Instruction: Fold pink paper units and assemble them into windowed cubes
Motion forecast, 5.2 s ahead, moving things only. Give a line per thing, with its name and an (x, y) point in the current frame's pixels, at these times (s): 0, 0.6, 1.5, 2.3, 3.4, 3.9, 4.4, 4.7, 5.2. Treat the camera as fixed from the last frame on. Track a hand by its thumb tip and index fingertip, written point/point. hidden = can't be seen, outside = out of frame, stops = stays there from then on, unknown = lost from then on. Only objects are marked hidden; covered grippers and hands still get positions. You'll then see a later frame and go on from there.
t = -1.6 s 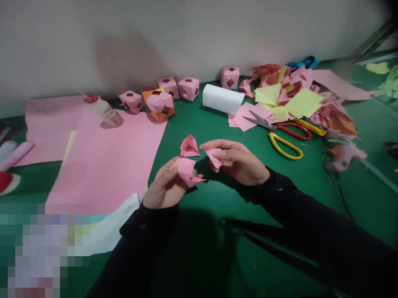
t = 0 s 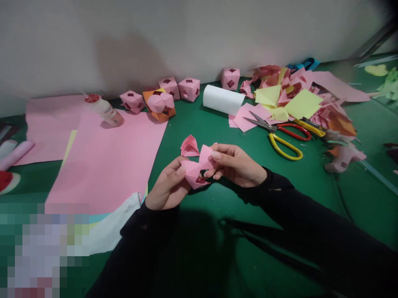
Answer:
partly assembled pink paper cube: (194, 175) (195, 172) (194, 172) (193, 171) (194, 171) (188, 161) (191, 162) (193, 156) (189, 155)
left hand: (185, 169)/(192, 165) (189, 169)/(192, 167) (188, 170)/(189, 168) (189, 170)/(192, 162) (190, 171)/(191, 162) (172, 155)/(183, 154) (181, 160)/(188, 160) (190, 163)/(191, 162) (180, 159)/(182, 156)
right hand: (212, 156)/(207, 157) (212, 154)/(209, 152) (209, 152)/(207, 151) (208, 155)/(199, 141) (206, 164)/(199, 153) (204, 155)/(199, 142) (189, 182)/(196, 166) (193, 168)/(201, 171) (220, 144)/(219, 151)

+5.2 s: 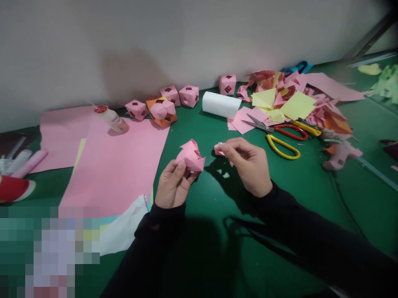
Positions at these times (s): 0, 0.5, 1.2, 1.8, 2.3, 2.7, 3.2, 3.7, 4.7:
partly assembled pink paper cube: (191, 158) (191, 159) (195, 162) (188, 170) (188, 174) (190, 177) (190, 176) (187, 183) (190, 173)
folded pink paper unit: (220, 149) (220, 151) (220, 151) (220, 151) (220, 151) (220, 151) (214, 151) (221, 162) (215, 155)
left hand: (183, 162)/(184, 159) (179, 161)/(186, 160) (184, 166)/(193, 166) (184, 170)/(189, 166) (166, 166)/(195, 167) (180, 168)/(190, 169) (175, 163)/(193, 160) (163, 168)/(186, 180) (182, 172)/(188, 174)
right hand: (220, 146)/(219, 153) (193, 183)/(200, 162) (196, 186)/(208, 175) (203, 185)/(195, 171) (200, 178)/(197, 172) (197, 177)/(194, 170) (215, 155)/(217, 157) (223, 154)/(221, 162) (218, 147)/(220, 155)

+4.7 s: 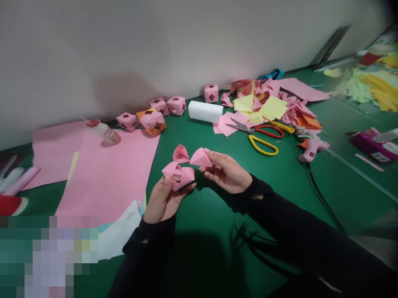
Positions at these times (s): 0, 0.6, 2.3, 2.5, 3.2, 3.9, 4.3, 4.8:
partly assembled pink paper cube: (178, 175) (178, 177) (183, 189) (185, 190) (190, 185) stops
folded pink paper unit: (200, 158) (201, 153) (199, 178) (199, 177) (202, 175) stops
left hand: (170, 176)/(177, 177) (169, 175)/(175, 168) (171, 176)/(183, 179) (172, 179)/(183, 181) (181, 185)/(184, 187) (180, 185)/(182, 186) (185, 188)/(187, 188) (187, 189)/(187, 187)
right hand: (202, 150)/(205, 157) (202, 156)/(200, 154) (200, 178)/(192, 163) (202, 176)/(194, 161) (203, 177)/(195, 162) (205, 175)/(197, 160) (206, 178)/(197, 162) (201, 184)/(194, 165)

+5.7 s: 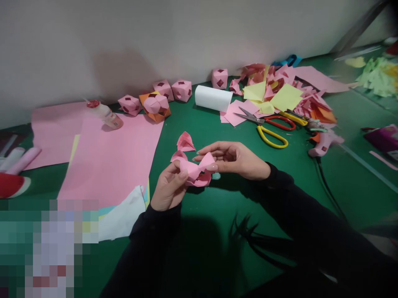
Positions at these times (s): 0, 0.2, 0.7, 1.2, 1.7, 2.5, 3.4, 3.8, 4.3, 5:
partly assembled pink paper cube: (194, 174) (193, 173) (194, 174) (197, 175) (196, 175) (196, 176) (197, 178) (198, 178) stops
left hand: (189, 172)/(190, 170) (186, 171)/(189, 169) (186, 171)/(188, 171) (190, 174)/(190, 176) (188, 172)/(190, 174) (184, 169)/(188, 170) (189, 172)/(190, 176) stops

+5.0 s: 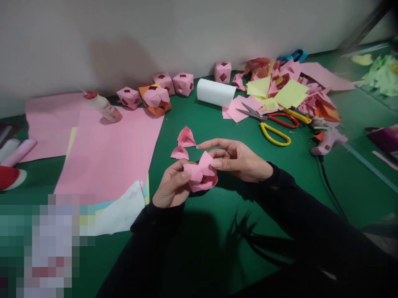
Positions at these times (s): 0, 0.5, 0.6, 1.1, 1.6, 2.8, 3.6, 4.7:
partly assembled pink paper cube: (200, 176) (200, 177) (200, 177) (200, 174) (195, 156) (195, 158) (196, 152) (192, 153)
left hand: (192, 171)/(192, 174) (192, 173)/(191, 175) (193, 173)/(192, 174) (168, 163)/(193, 154) (195, 166)/(184, 147) (195, 163)/(180, 146) (191, 163)/(185, 147) (190, 167)/(176, 144)
right hand: (211, 167)/(200, 148) (211, 173)/(199, 152) (210, 173)/(199, 154) (211, 166)/(200, 147) (207, 151)/(204, 142) (199, 163)/(201, 144) (200, 162)/(203, 135) (207, 149)/(202, 138)

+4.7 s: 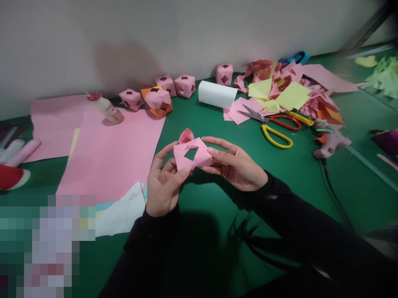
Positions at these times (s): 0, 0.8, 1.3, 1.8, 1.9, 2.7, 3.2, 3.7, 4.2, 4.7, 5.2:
partly assembled pink paper cube: (193, 155) (193, 154) (195, 158) (196, 159) (195, 159) (198, 162) (202, 168) (201, 169) (200, 170) (193, 158) (192, 168)
left hand: (190, 170)/(177, 146) (193, 170)/(180, 146) (187, 167)/(181, 147) (188, 167)/(185, 149) (190, 168)/(184, 147) (192, 165)/(187, 150) (185, 163)/(190, 153) (186, 164)/(191, 152) (183, 164)/(190, 154) (176, 164)/(178, 150) (179, 159)/(184, 153)
right hand: (207, 152)/(203, 140) (207, 155)/(204, 140) (206, 157)/(201, 145) (205, 159)/(200, 144) (208, 151)/(200, 141) (203, 159)/(197, 144) (206, 153)/(201, 149) (204, 156)/(200, 151) (205, 154)/(203, 152) (199, 167)/(202, 144) (197, 166)/(201, 150)

